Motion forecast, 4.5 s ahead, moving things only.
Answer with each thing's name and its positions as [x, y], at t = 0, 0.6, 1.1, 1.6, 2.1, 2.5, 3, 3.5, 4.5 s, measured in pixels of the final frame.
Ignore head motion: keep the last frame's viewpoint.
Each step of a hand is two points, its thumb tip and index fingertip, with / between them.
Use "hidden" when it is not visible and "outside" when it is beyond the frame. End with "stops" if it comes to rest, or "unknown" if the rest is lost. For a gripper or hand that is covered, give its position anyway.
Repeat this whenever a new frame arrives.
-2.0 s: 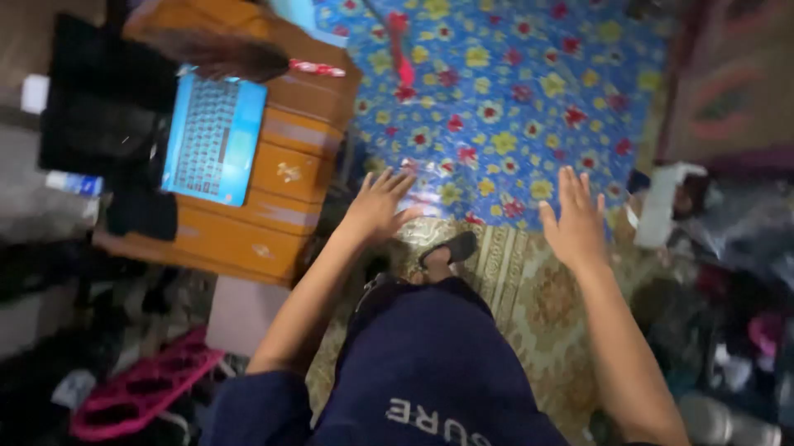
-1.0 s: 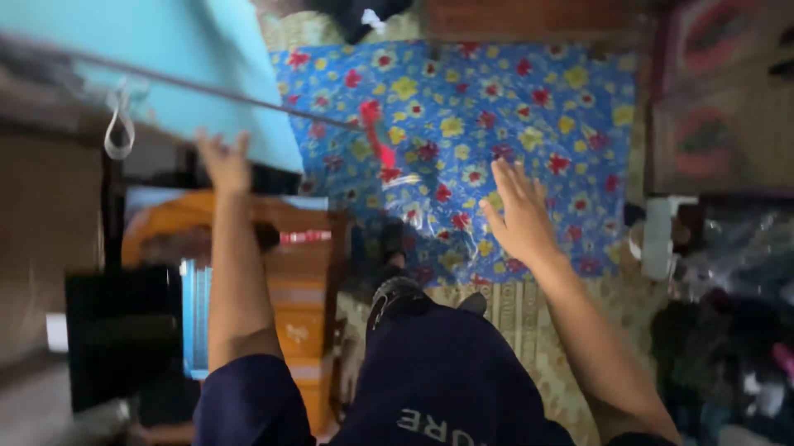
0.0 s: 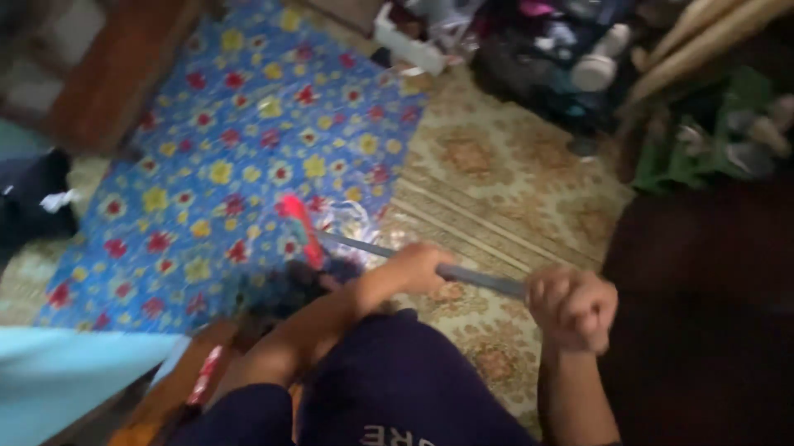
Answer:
red broom with gray handle: [391, 254] [480, 291] [681, 323] [624, 256] [732, 269] [680, 236] outside [712, 233] [638, 147]
left hand: [446, 280]/[449, 272] [487, 314]/[485, 311] [666, 377]/[653, 362] [623, 304]/[614, 300] [708, 311]/[714, 311] [686, 272]/[677, 270] [781, 298]/[781, 297] [699, 258]/[694, 255] [663, 165]/[654, 167]
right hand: [590, 322]/[569, 330] [586, 361]/[574, 374] outside [768, 340]/[753, 351] outside outside outside outside [783, 153]/[791, 159]

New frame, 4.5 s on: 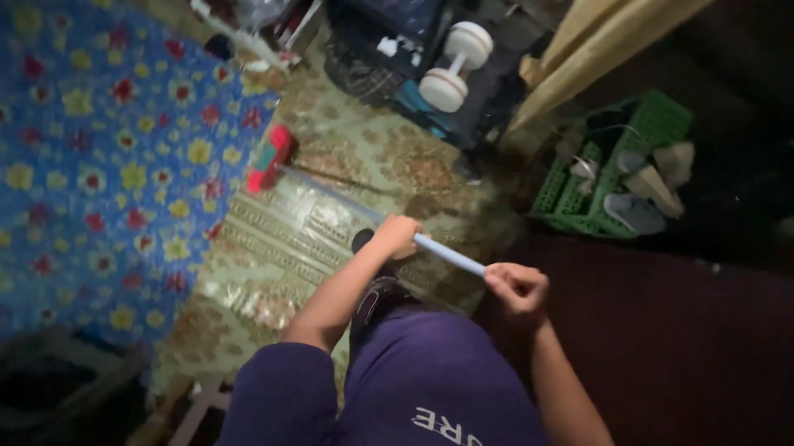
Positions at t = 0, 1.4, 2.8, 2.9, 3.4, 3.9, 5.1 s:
red broom with gray handle: [378, 221] [461, 232] outside outside [386, 386] [406, 345] [440, 182]
left hand: [424, 241]/[419, 240] [483, 188]/[477, 191] [384, 400]/[386, 398] [392, 392]/[386, 383] [418, 319]/[412, 327] [426, 282]/[422, 283] [463, 163]/[463, 155]
right hand: [492, 276]/[500, 286] [581, 145]/[588, 148] [401, 437]/[409, 426] outside [471, 440]/[473, 428] [525, 332]/[540, 323] [588, 206]/[597, 179]

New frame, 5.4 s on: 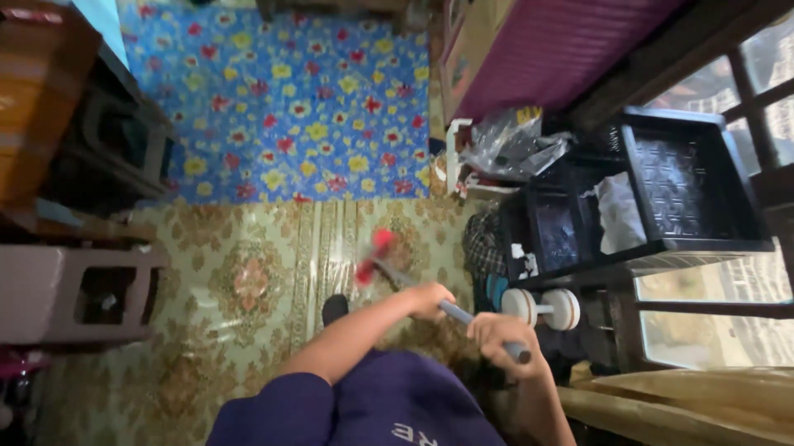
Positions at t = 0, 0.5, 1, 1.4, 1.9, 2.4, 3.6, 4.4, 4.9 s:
red broom with gray handle: [412, 287] [330, 236] [325, 213] [298, 177] [407, 132] [381, 110] [264, 55] [236, 120] [184, 66]
left hand: [445, 316]/[448, 312] [392, 270]/[391, 270] [386, 256]/[375, 259] [357, 210]/[337, 218] [420, 189]/[416, 186] [401, 171]/[402, 170] [315, 116]/[317, 116] [277, 197]/[280, 196] [235, 131]/[236, 130]
right hand: [487, 356]/[493, 357] [417, 277]/[422, 283] [342, 248]/[366, 249] [372, 164]/[379, 171] [433, 147]/[455, 145] [462, 111]/[464, 112] [268, 7]/[272, 26] [131, 98]/[166, 129] [130, 35]/[149, 65]

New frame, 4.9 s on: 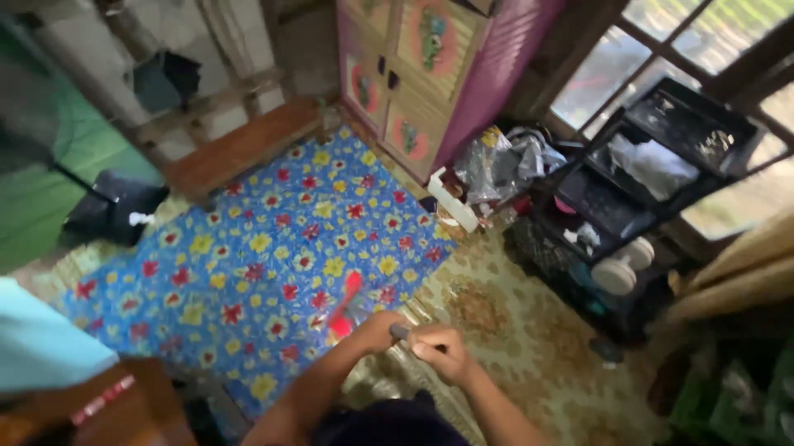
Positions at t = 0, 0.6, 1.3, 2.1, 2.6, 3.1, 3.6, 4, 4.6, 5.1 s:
red broom with gray handle: [370, 322] [294, 311] [326, 333] [399, 320] [258, 281] [298, 274] [243, 258] [336, 260] [355, 249] [431, 217]
left hand: [404, 334]/[400, 332] [329, 329]/[337, 327] [355, 348]/[356, 341] [412, 356]/[420, 350] [304, 314]/[297, 316] [353, 340]/[349, 341] [289, 296]/[287, 293] [374, 317]/[377, 312] [371, 291]/[375, 284] [443, 278]/[447, 276]
right hand: [420, 344]/[434, 353] [311, 339]/[340, 345] [377, 365]/[401, 366] [420, 373]/[430, 379] [289, 312]/[305, 324] [248, 290]/[267, 306] [286, 282]/[284, 291] [437, 321]/[410, 332] [428, 279]/[427, 305] [467, 231]/[476, 251]

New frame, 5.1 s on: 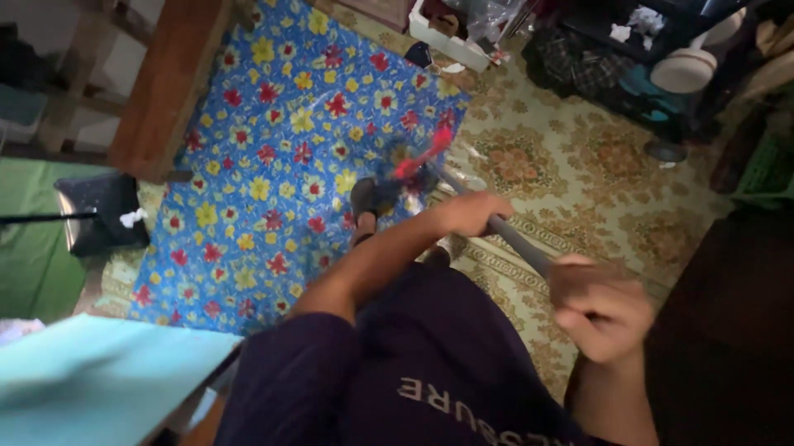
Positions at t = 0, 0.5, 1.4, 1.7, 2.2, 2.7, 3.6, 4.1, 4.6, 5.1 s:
red broom with gray handle: [464, 193] [326, 119] [296, 67] [312, 105] [323, 227] [302, 180] [218, 76] [200, 195] [95, 308] [176, 244]
left hand: [493, 229]/[497, 224] [379, 155]/[384, 149] [350, 121]/[349, 111] [374, 153]/[376, 144] [362, 276]/[367, 274] [335, 243]/[342, 242] [259, 155]/[265, 150] [211, 252]/[223, 254] [116, 323]/[124, 320] [179, 263]/[184, 263]
right hand: [561, 314]/[573, 314] [457, 151]/[456, 172] [352, 103]/[365, 128] [408, 163]/[411, 188] [305, 334]/[312, 347] [317, 289]/[315, 303] [260, 175]/[248, 183] [88, 326]/[99, 320] outside [6, 326]/[12, 328]

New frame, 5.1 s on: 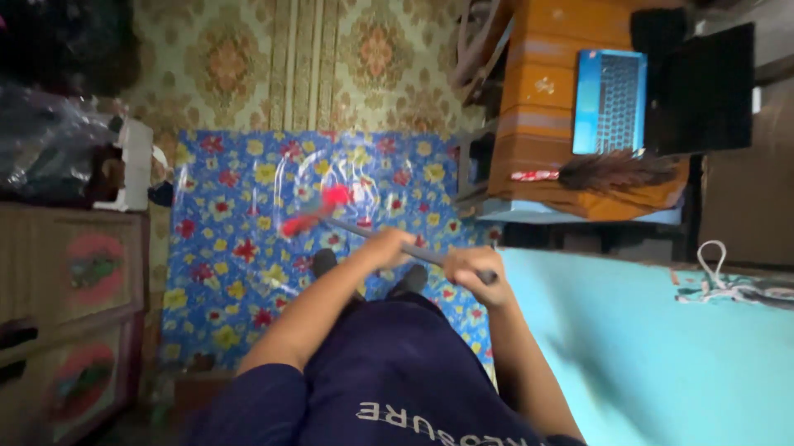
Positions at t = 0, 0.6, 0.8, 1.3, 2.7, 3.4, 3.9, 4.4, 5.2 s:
red broom with gray handle: [370, 234] [311, 218] [281, 220] [262, 205] [443, 90] [409, 4] outside outside outside
left hand: [408, 258]/[407, 254] [393, 245]/[383, 248] [360, 241]/[351, 249] [349, 232]/[338, 237] [472, 159]/[454, 154] [454, 81]/[439, 82] [311, 34]/[302, 38] outside [396, 7]/[390, 2]
right hand: [456, 277]/[464, 285] [372, 311]/[394, 306] [311, 293]/[335, 290] [325, 298]/[354, 301] [526, 119]/[526, 133] outside/[460, 26] outside outside outside

